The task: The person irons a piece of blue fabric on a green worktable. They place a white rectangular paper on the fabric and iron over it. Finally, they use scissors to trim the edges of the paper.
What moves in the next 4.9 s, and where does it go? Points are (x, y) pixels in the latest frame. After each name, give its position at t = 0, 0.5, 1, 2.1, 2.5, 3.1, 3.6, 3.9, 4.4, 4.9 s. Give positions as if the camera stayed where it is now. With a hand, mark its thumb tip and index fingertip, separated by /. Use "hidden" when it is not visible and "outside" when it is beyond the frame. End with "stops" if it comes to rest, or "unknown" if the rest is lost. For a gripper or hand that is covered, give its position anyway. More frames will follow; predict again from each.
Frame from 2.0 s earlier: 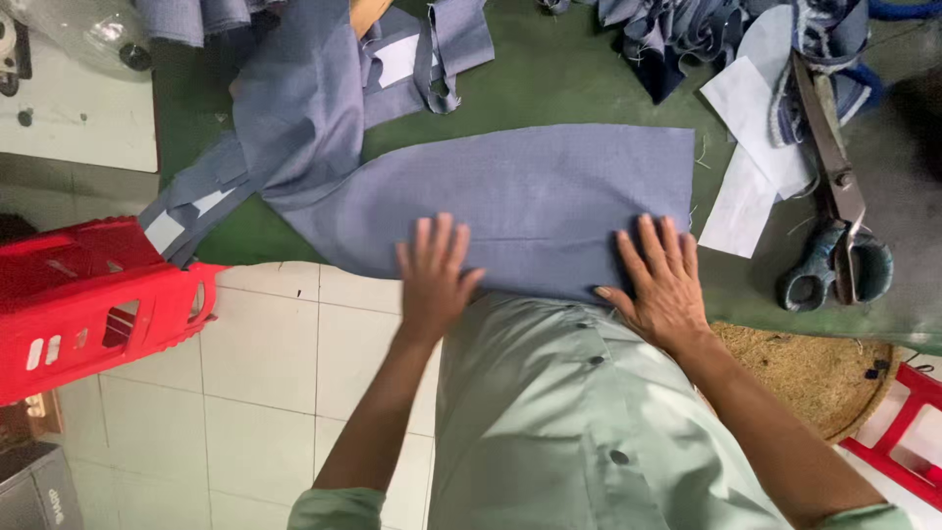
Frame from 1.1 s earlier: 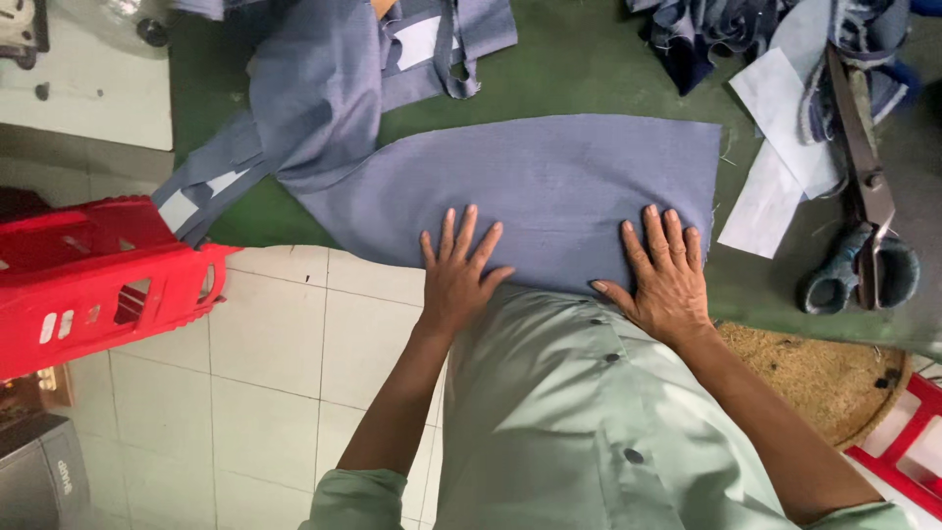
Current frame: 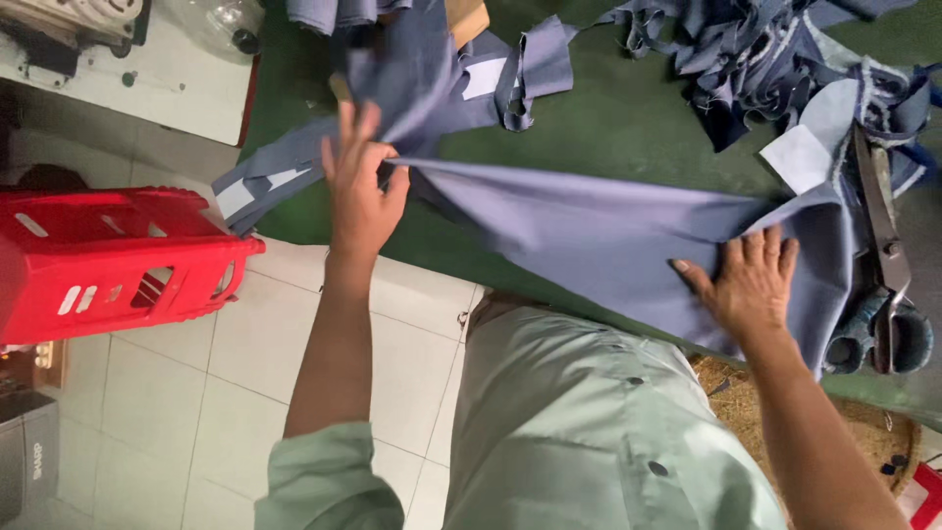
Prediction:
large blue fabric piece: (589, 236) (609, 228) (609, 204) (581, 186) (592, 184) (664, 179) (650, 178) (757, 137) (744, 104) (693, 68)
left hand: (396, 170)/(391, 166) (403, 134)/(382, 112) (420, 155)/(410, 151) (485, 245)/(476, 257) (396, 201)/(392, 212) (536, 260)/(542, 240) (565, 279)/(568, 219) (419, 159)/(422, 147) (682, 17)/outside (570, 251)/(561, 200)
right hand: (677, 265)/(730, 245) (702, 272)/(761, 208) (640, 288)/(662, 213) (695, 269)/(708, 200) (693, 271)/(707, 202) (656, 311)/(662, 289) (766, 297)/(771, 297) (674, 286)/(693, 243) (646, 267)/(645, 269) (659, 256)/(663, 260)

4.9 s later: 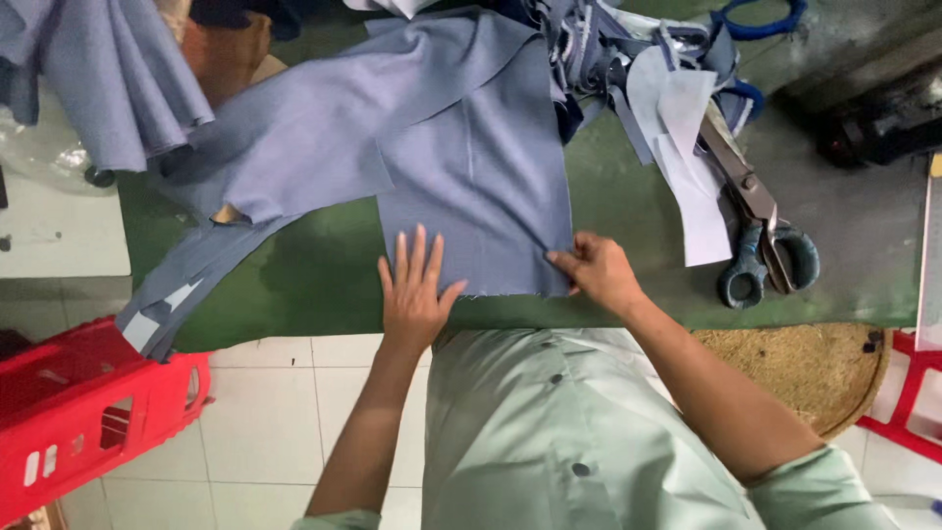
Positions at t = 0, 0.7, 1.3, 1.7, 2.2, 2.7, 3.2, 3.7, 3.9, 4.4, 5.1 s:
large blue fabric piece: (434, 140) (439, 172) (478, 168) (497, 168) (494, 173) (451, 187) (406, 167) stops
black-handled steam iron: (868, 96) (868, 96) (868, 96) (868, 96) (915, 74) (579, 260) (504, 169) (473, 223) (482, 248) (513, 301) (461, 198)
left hand: (465, 283)/(440, 238) (468, 226)/(436, 187) (510, 255)/(496, 205) (511, 261)/(488, 209) (553, 298)/(525, 251) (437, 164)/(398, 118) (431, 276)/(394, 243) (374, 297)/(336, 281) (368, 299)/(334, 282) (351, 300)/(331, 281) (407, 304)/(367, 287)
right hand: (553, 256)/(560, 257) (581, 137)/(580, 125) (510, 250)/(515, 207) (726, 200)/(762, 174) (923, 74)/(931, 79) (523, 250)/(572, 230) (440, 154)/(488, 140) (400, 260)/(442, 231) (411, 280)/(445, 258) (456, 346)/(488, 312) (383, 217)/(431, 192)

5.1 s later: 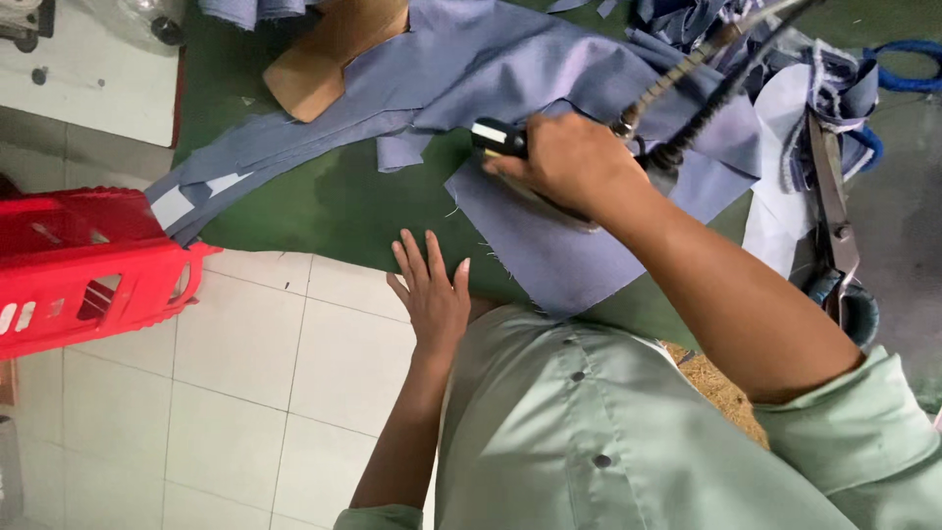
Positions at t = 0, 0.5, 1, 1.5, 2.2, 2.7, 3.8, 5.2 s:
black-handled steam iron: (574, 169) (561, 240) (624, 261) (683, 177) (584, 163) (584, 219) (639, 212) (541, 172)
left hand: (465, 262)/(429, 233) (448, 261)/(414, 235) (498, 252)/(472, 219) (532, 272)/(490, 221) (514, 280)/(461, 236) (466, 270)/(422, 242) (444, 227)/(399, 202) (426, 225)/(393, 201)
right hand: (490, 165)/(542, 155) (478, 250)/(519, 234) (557, 247)/(606, 247) (633, 140)/(686, 142) (502, 162)/(553, 153) (503, 259)/(538, 225) (579, 183)/(633, 187) (456, 197)/(502, 166)

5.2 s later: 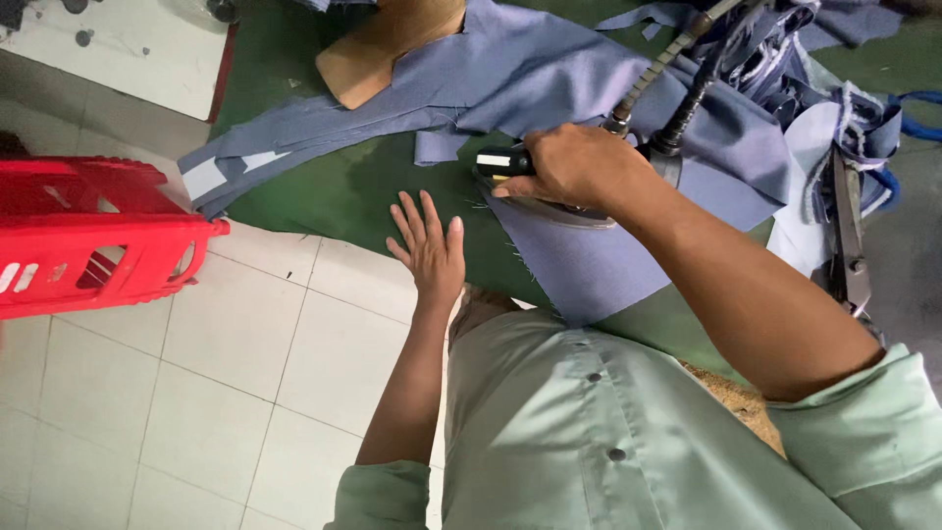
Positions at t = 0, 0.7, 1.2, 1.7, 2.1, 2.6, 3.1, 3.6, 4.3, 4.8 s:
black-handled steam iron: (577, 177) (595, 218) (625, 294) (621, 278) (708, 231) (706, 237) (670, 213) (607, 189) (623, 252) (626, 288)
right hand: (496, 192)/(540, 167) (516, 247)/(555, 220) (556, 327)/(585, 287) (560, 260)/(598, 262) (683, 181)/(721, 198) (673, 182)/(689, 216) (615, 172)/(651, 188) (526, 182)/(567, 182) (545, 267)/(581, 263) (554, 313)/(590, 296)

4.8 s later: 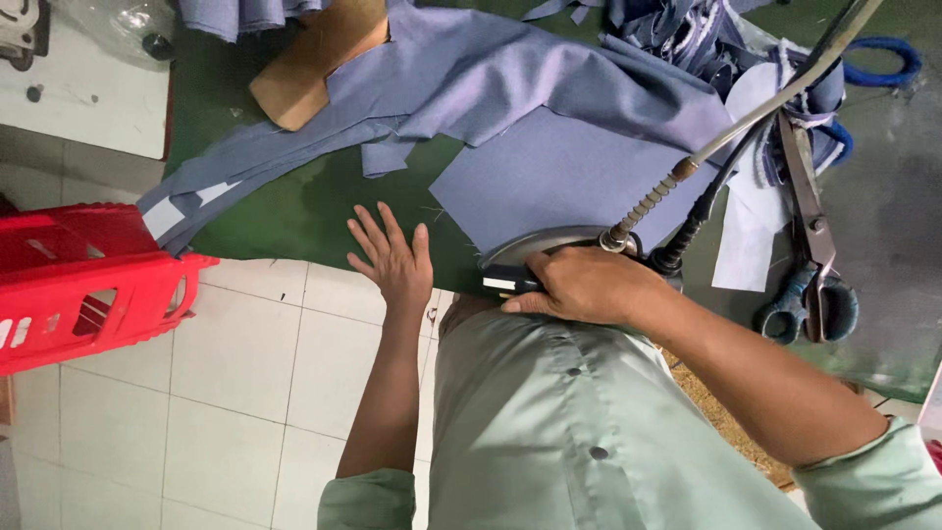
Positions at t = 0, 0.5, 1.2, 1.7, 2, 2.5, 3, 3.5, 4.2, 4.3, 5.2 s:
right hand: (506, 306)/(546, 284) (495, 300)/(535, 282) (489, 293)/(529, 277) stops

